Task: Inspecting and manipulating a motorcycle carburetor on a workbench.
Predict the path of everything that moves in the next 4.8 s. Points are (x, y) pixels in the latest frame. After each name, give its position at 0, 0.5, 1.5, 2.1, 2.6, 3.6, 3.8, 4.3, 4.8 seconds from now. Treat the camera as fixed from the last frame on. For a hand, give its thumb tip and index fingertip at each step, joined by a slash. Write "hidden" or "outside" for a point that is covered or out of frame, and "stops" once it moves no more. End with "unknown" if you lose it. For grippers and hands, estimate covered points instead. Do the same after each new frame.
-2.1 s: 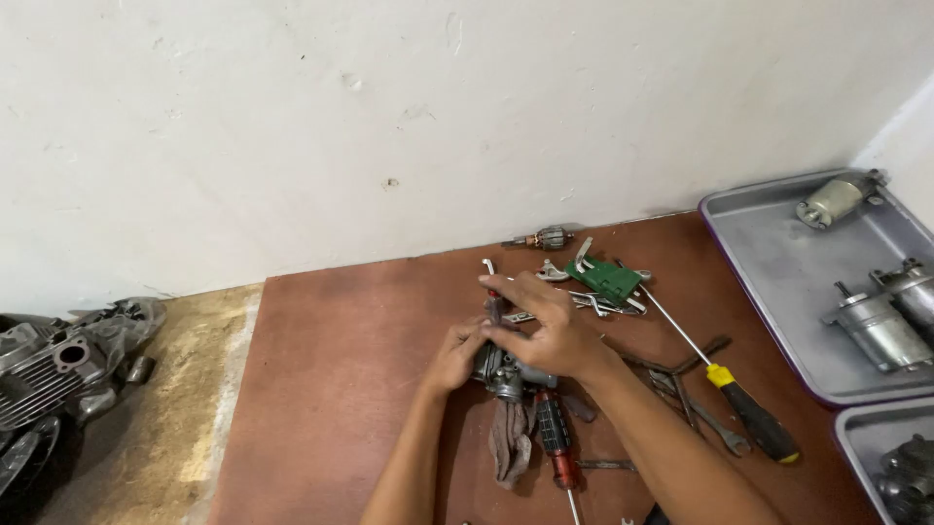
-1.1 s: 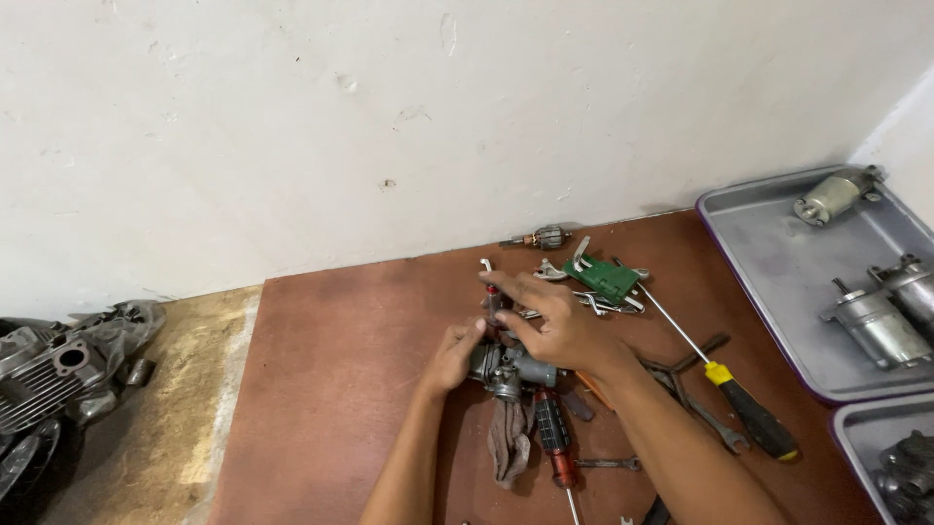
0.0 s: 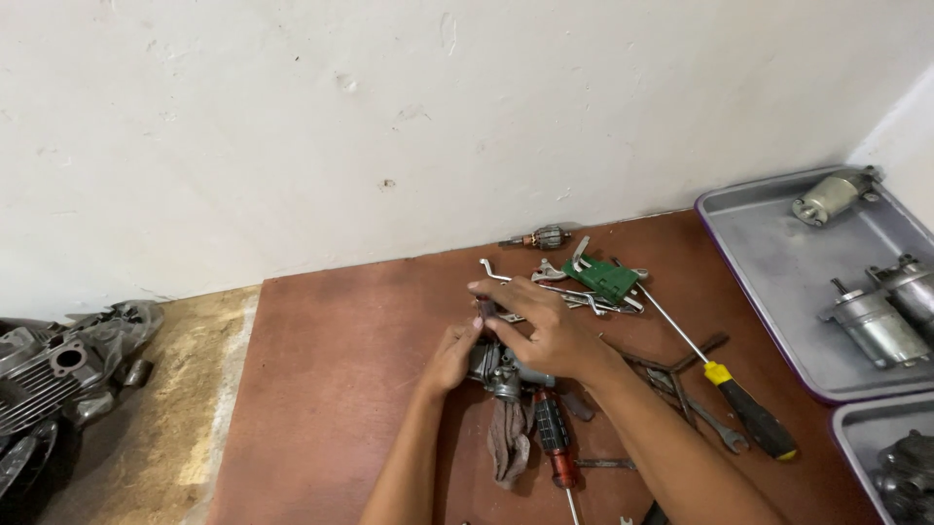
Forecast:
left hand: (497, 316)/(479, 355) (492, 315)/(476, 354) (497, 310)/(478, 355) (494, 310)/(479, 352) (496, 307)/(480, 355) (492, 314)/(482, 358) (492, 326)/(488, 357) (481, 326)/(500, 332) (485, 320)/(501, 334)

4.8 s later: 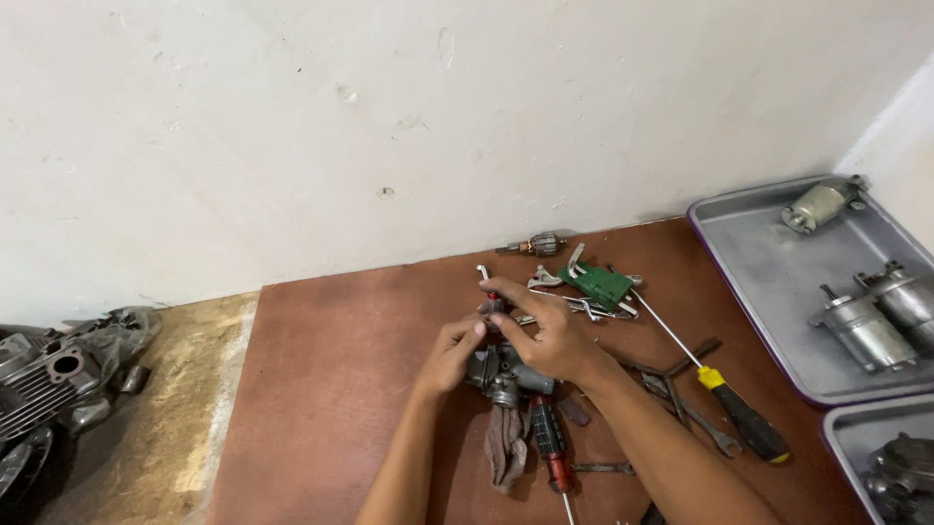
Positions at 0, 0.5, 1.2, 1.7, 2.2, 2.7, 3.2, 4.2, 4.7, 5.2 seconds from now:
left hand: (484, 326)/(499, 340) (498, 335)/(502, 339) (506, 334)/(510, 337) (506, 336)/(505, 342) (501, 335)/(499, 347) (493, 333)/(496, 356) (495, 334)/(497, 362) (465, 318)/(509, 328) (471, 316)/(517, 327) (478, 318)/(503, 324)
right hand: (493, 316)/(481, 283) (494, 314)/(484, 281) (504, 306)/(483, 285) (496, 311)/(495, 290) (491, 306)/(481, 285) (494, 306)/(482, 292) (488, 309)/(477, 289) (488, 309)/(476, 289) (490, 309)/(485, 292) (482, 323)/(473, 302)

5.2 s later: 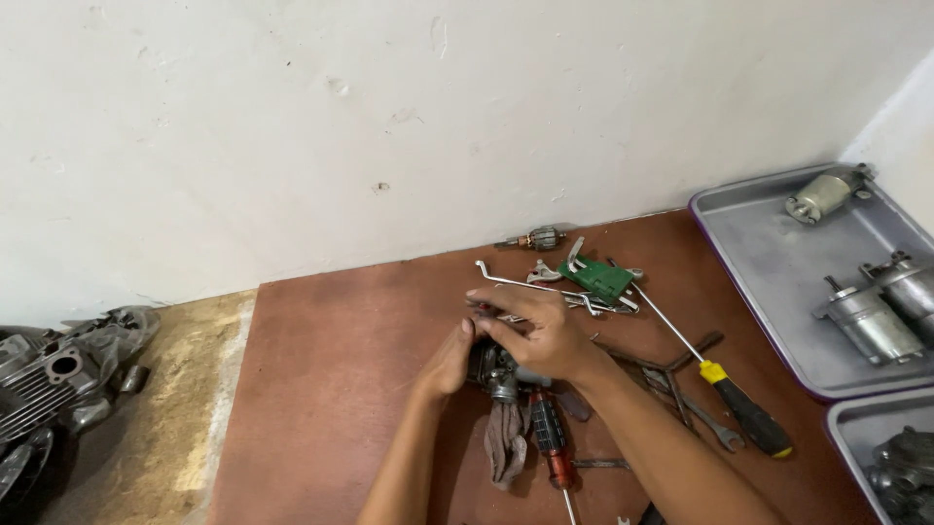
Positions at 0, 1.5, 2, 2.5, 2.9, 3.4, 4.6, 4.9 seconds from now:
gray metal carburetor: (502, 367) (504, 365) (503, 364) (503, 367) (502, 369) (498, 374) (476, 349) (476, 339)
small red and black screwdriver: (486, 318) (554, 362) (554, 367) (562, 379) (575, 397) stops
left hand: (475, 312)/(501, 318) (472, 318)/(508, 331) (469, 320)/(502, 334) (473, 318)/(509, 332) (473, 317)/(512, 338) (471, 314)/(506, 346) (384, 306)/(458, 301) (388, 303)/(461, 301)
right hand: (479, 318)/(469, 297) (552, 350)/(547, 333) (548, 342)/(548, 331) (543, 346)/(549, 342) (533, 358)/(547, 354) (527, 403)/(545, 382) (513, 350)/(512, 341) (513, 337)/(506, 326)

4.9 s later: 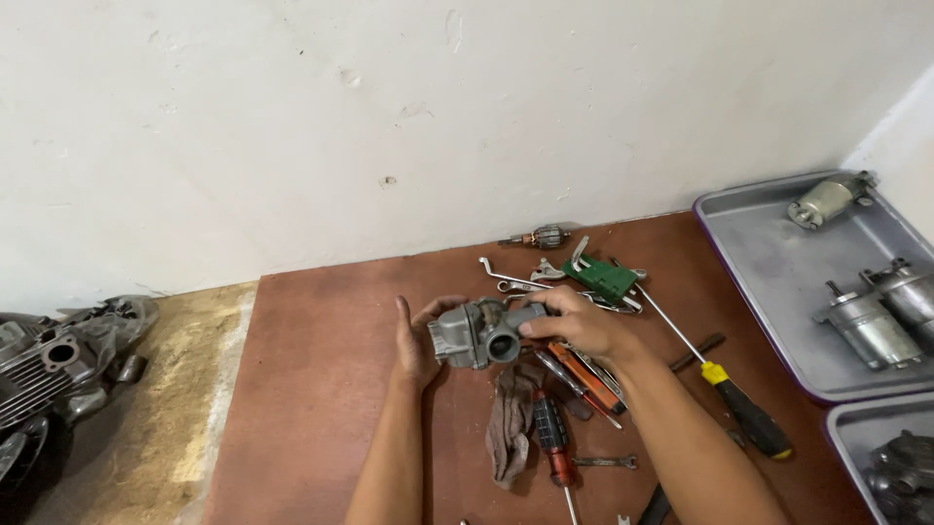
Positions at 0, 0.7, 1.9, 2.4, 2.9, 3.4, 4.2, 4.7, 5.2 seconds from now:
gray metal carburetor: (480, 334) (484, 325) (478, 304) (467, 317) (464, 325) (464, 327) (465, 335) (468, 338) (473, 341)
left hand: (392, 297)/(465, 297) (392, 298)/(459, 297) (398, 298)/(455, 289) (404, 300)/(453, 296) (416, 315)/(453, 298) (422, 317)/(454, 299) (420, 331)/(464, 300) (453, 348)/(473, 301) (459, 342)/(475, 303)
right hand: (517, 333)/(511, 322) (523, 321)/(512, 305) (518, 308)/(516, 319) (505, 305)/(496, 329) (499, 312)/(496, 340) (476, 360)/(480, 346) (471, 380)/(497, 356) (481, 305)/(467, 318) (490, 307)/(473, 316)

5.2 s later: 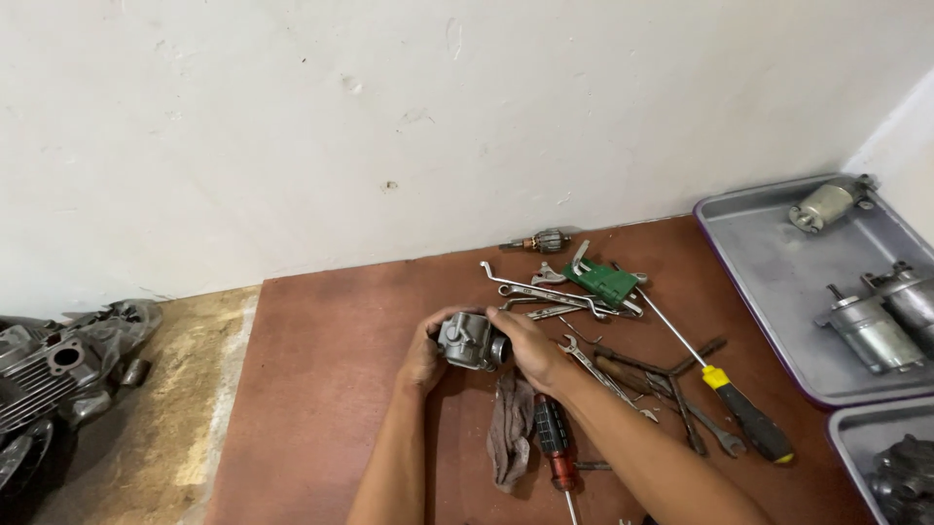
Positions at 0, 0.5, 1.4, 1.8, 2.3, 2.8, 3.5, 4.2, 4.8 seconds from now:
gray metal carburetor: (471, 341) (477, 333) (503, 364) (504, 364) (503, 377) (504, 398) (490, 380) (484, 374) (492, 376)
left hand: (457, 342)/(474, 304) (436, 348)/(485, 308) (413, 308)/(482, 300) (415, 306)/(483, 302) (418, 308)/(482, 301) (422, 305)/(485, 300) (419, 300)/(484, 296) (428, 307)/(482, 295) (489, 348)/(487, 303)
right hand: (489, 307)/(472, 317) (483, 330)/(483, 326) (517, 356)/(485, 324) (526, 373)/(477, 326) (530, 399)/(485, 341) (528, 439)/(481, 369) (510, 428)/(487, 353) (501, 423)/(490, 358) (515, 425)/(495, 345)

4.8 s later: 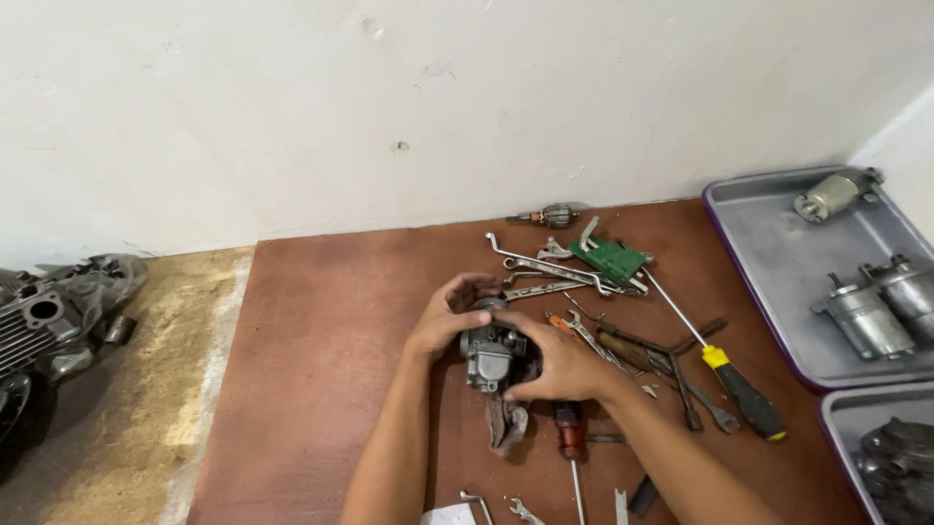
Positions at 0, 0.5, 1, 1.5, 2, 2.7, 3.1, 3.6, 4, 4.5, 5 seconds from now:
left hand: (492, 324)/(490, 279) (485, 304)/(495, 278) (478, 301)/(493, 279) (479, 300)/(494, 278) (484, 303)/(495, 278) (509, 318)/(506, 284) (503, 304)/(507, 289) (500, 310)/(508, 301) (500, 312)/(509, 304) (500, 312)/(508, 302) (504, 315)/(517, 305)
right hand: (514, 401)/(498, 321) (552, 334)/(542, 307) (559, 383)/(580, 368) (558, 370)/(572, 361) (551, 336)/(541, 328) (526, 368)/(527, 336) (539, 360)/(531, 329) (541, 374)/(527, 333) (549, 361)/(536, 325) (532, 366)/(527, 329) (528, 365)/(530, 332)

